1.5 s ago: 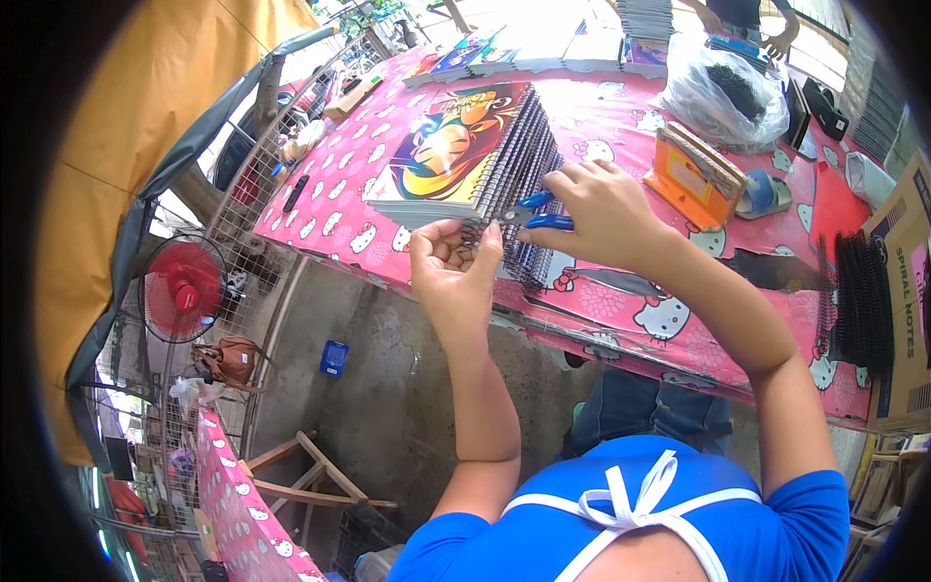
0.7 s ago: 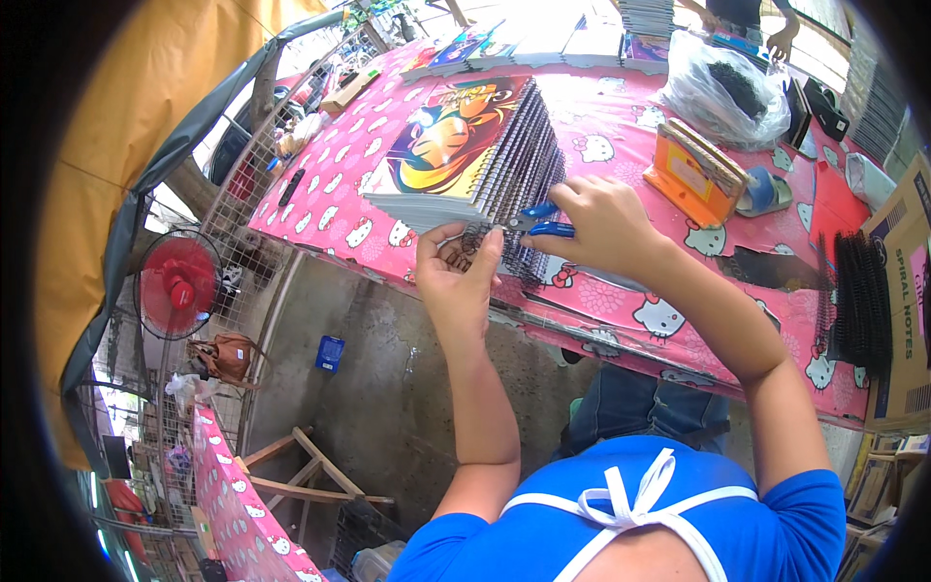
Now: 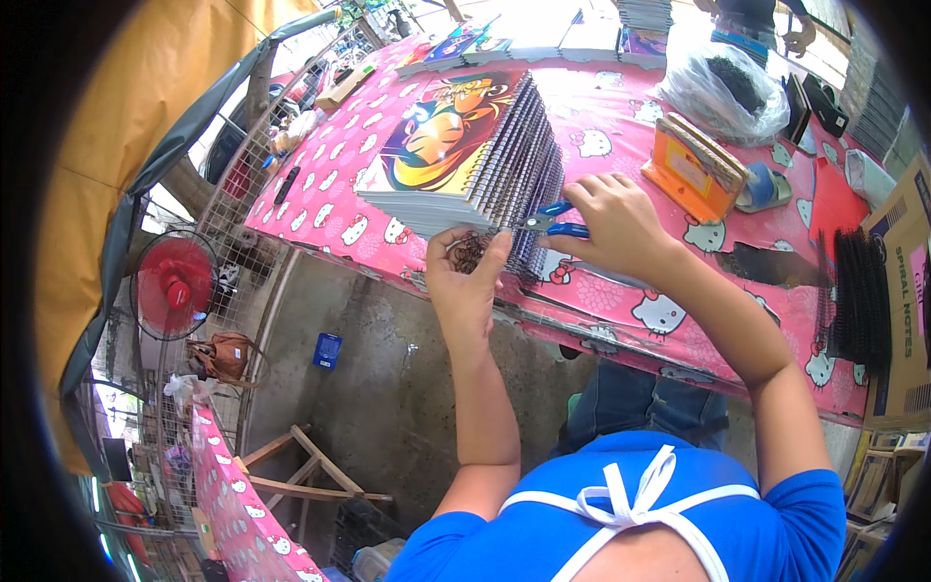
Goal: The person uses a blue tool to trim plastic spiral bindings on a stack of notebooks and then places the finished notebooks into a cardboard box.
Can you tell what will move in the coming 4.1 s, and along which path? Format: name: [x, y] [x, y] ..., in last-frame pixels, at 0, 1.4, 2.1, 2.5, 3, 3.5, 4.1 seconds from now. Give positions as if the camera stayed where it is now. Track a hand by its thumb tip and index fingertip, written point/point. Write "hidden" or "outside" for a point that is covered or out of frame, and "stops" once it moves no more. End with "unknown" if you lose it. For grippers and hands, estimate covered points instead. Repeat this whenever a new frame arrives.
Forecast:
blue-handled cutting pliers: [551, 223] [552, 248] [546, 245] [550, 247] [553, 256] [568, 266] [556, 264]
handful of black spiral offcuts: [467, 252] [471, 268] [481, 268] [487, 271] [488, 274] [486, 282] [501, 280]
left hand: [497, 234]/[471, 231] [502, 253]/[471, 247] [513, 258]/[480, 249] [515, 260]/[484, 253] [518, 263]/[486, 257] [514, 270]/[484, 265] [524, 271]/[493, 266]
right hand: [543, 240]/[579, 204] [550, 268]/[582, 243] [544, 260]/[571, 226] [551, 260]/[578, 232] [555, 279]/[584, 254] [567, 285]/[596, 265] [555, 277]/[581, 252]

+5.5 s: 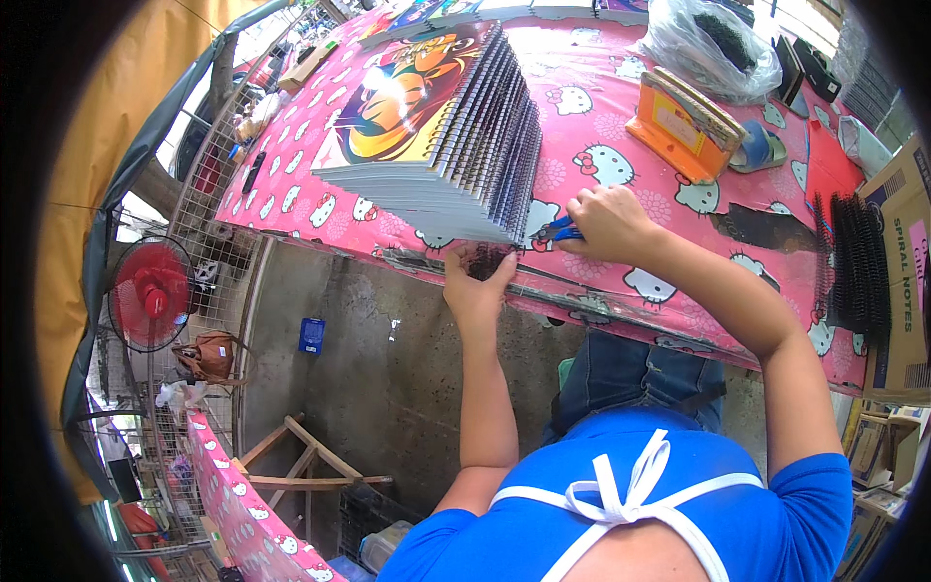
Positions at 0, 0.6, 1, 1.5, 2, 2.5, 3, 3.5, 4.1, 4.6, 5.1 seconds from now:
blue-handled cutting pliers: [557, 230] [698, 194] [680, 199] [669, 206] [668, 209] [669, 205] [671, 202] [666, 204] [662, 208] [664, 221] [667, 225]
handful of black spiral offcuts: [482, 262] [566, 255] [693, 21] hidden hidden hidden hidden hidden hidden hidden hidden
white plastic bag of black scraps: [713, 49] [713, 49] [713, 49] [713, 49] [712, 46] [715, 48] [723, 55] [705, 50] [680, 52] [681, 45] [672, 45]
left hand: [512, 253]/[474, 246] [596, 249]/[568, 232] [731, 27]/[693, 15] [741, 102]/[739, 73] [729, 52]/[720, 40] [754, 73]/[730, 52] [776, 44]/[749, 31] [712, 25]/[668, 27] outside [764, 44]/[739, 31] [746, 48]/[737, 43]
right hand: [560, 248]/[584, 217] [709, 165]/[681, 202] [685, 171]/[662, 205] [674, 175]/[648, 209] [672, 173]/[645, 208] [673, 171]/[648, 204] [674, 170]/[651, 204] [670, 171]/[646, 205] [669, 173]/[641, 207] stops

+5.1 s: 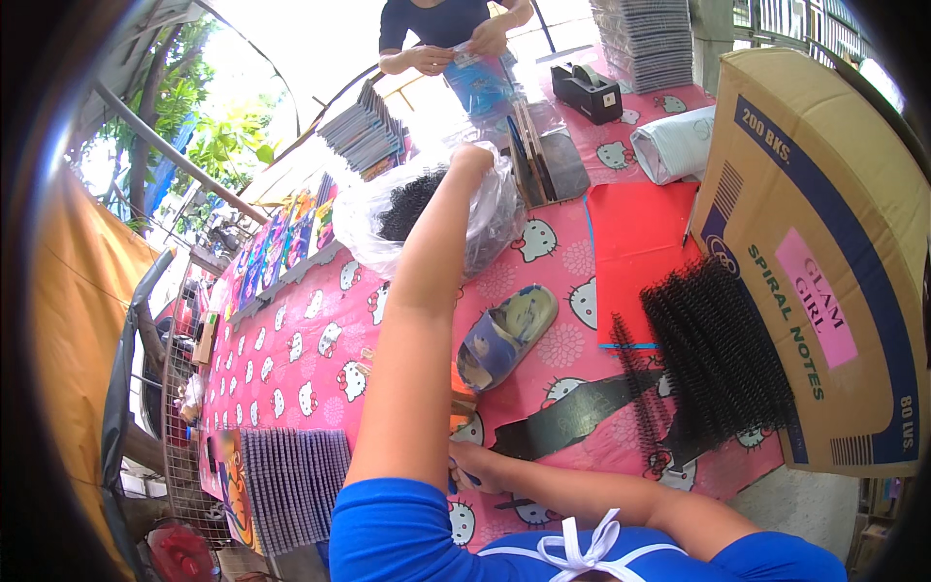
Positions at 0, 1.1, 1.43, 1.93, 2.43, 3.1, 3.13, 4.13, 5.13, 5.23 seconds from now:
blue-handled cutting pliers: [454, 470] [443, 450] [363, 522] [291, 537] [306, 532] [309, 530] [310, 529] [325, 524] stops
left hand: [487, 160]/[480, 158] [241, 434]/[214, 383] [275, 468]/[255, 429] [268, 462]/[261, 431] [274, 474]/[262, 442] [280, 480]/[282, 462] [281, 480]/[283, 462] [289, 488]/[290, 476] stops
right hand: [427, 431]/[426, 468] [441, 429]/[435, 455] [363, 536]/[363, 515] [300, 546]/[281, 523] [313, 545]/[299, 517] [319, 538]/[300, 516] [319, 538]/[304, 514] [330, 536]/[320, 511] [332, 537]/[335, 513] [335, 538]/[326, 508]

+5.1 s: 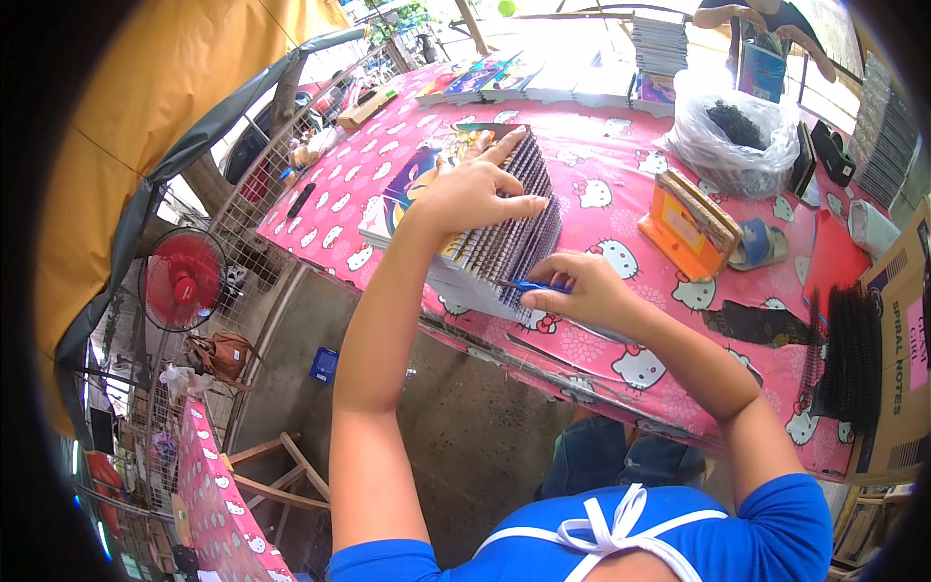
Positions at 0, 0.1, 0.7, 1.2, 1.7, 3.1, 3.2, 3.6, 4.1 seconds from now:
blue-handled cutting pliers: [535, 287] [534, 281] [546, 284] [536, 282] [521, 289] [542, 312] [546, 301] [541, 307] [543, 297]
left hand: [540, 213]/[520, 208] [540, 212]/[520, 208] [532, 215]/[525, 194] [509, 246]/[533, 174] [504, 246]/[531, 185] [520, 121]/[499, 130] stops
right hand: [527, 300]/[537, 281] [531, 304]/[542, 266] [546, 308]/[552, 271] [539, 304]/[548, 261] [531, 292]/[541, 293] [538, 301]/[548, 307] [538, 314]/[547, 294] [533, 299]/[544, 307] [533, 309]/[543, 289]

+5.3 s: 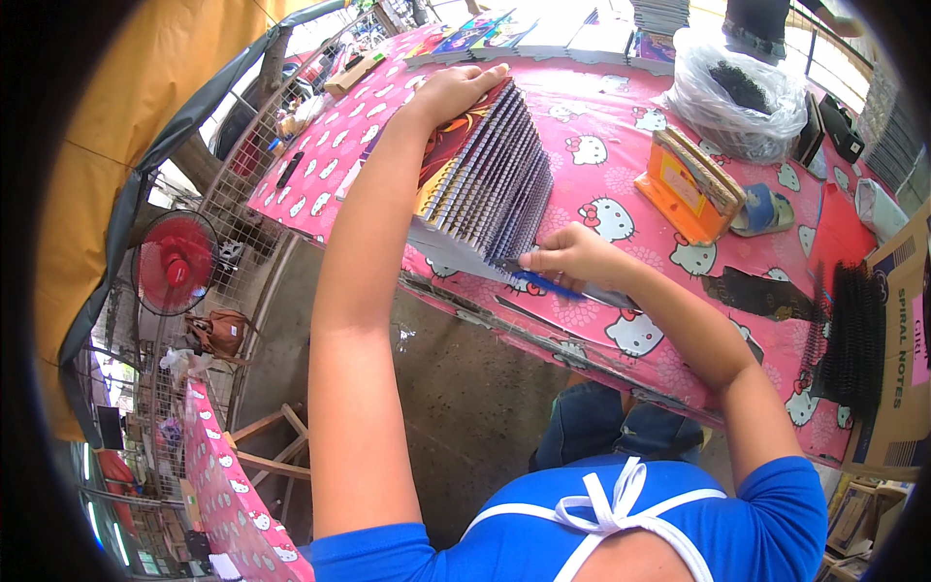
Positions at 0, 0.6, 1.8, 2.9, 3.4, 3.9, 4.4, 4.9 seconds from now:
right hand: [526, 270]/[542, 271] [531, 269]/[546, 269] [536, 284]/[548, 260] [544, 292]/[552, 255] [540, 285]/[559, 266] [537, 274]/[559, 278] [545, 288]/[557, 266] [554, 291]/[558, 254]

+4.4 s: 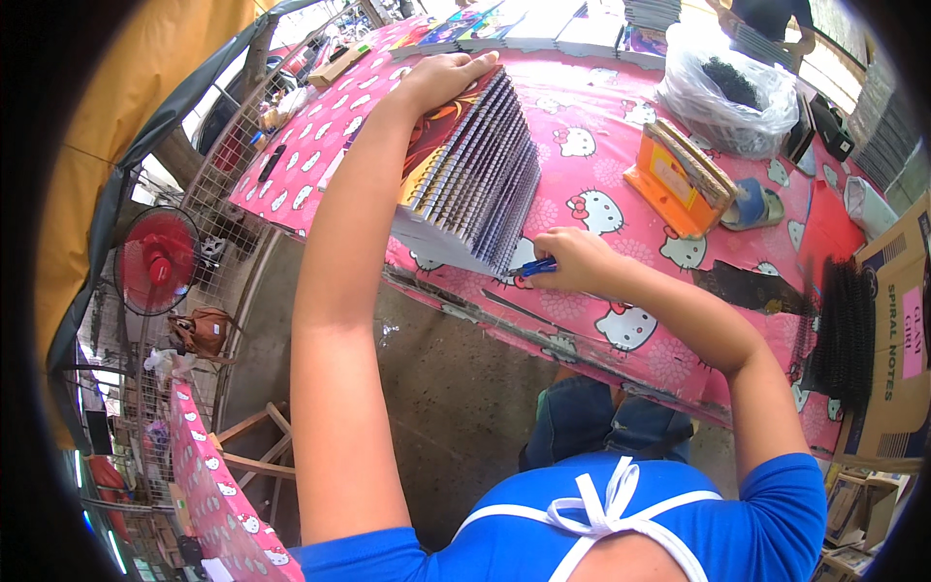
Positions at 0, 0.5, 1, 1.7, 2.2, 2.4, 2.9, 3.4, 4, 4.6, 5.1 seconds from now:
blue-handled cutting pliers: [534, 269] [534, 269] [533, 271] [676, 309] [676, 309] [676, 309] [676, 309] [697, 300] [718, 291] [785, 172] [614, 75]
stack of spiral notebooks with cartoon cover: [454, 173] [454, 173] [454, 173] [463, 159] [463, 156] [474, 145] [470, 158] [487, 143] [494, 140] [494, 140] [479, 144]
left hand: [499, 60]/[479, 69] [499, 60]/[476, 70] [487, 44]/[464, 42] [389, 206]/[421, 198] [413, 232]/[444, 213] [481, 238]/[480, 237] [376, 193]/[419, 194] [430, 243]/[482, 246] [470, 230]/[455, 225] [356, 154]/[362, 138] [361, 125]/[392, 120]
right hand: [532, 281]/[543, 259] [541, 284]/[544, 246] [532, 276]/[564, 265] [553, 291]/[571, 226] [549, 247]/[557, 193] [567, 199]/[578, 163] [577, 186]/[539, 206] [602, 105]/[558, 138] [693, 315]/[717, 264] [658, 172]/[659, 162] [552, 104]/[573, 78]

